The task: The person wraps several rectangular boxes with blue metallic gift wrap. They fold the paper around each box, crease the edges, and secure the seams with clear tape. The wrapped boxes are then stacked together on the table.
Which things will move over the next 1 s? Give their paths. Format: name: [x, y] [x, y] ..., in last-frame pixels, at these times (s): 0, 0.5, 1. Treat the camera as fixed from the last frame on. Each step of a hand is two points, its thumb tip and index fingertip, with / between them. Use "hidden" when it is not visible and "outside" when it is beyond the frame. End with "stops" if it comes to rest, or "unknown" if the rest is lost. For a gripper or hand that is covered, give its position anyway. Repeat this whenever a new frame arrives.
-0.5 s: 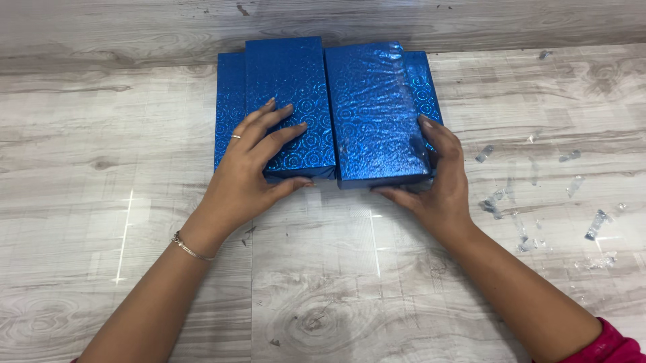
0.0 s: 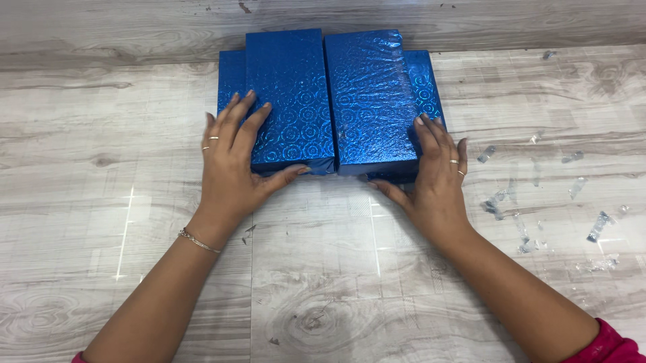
left hand: [309, 175]/[271, 108] [309, 171]/[275, 114] [305, 161]/[290, 126]

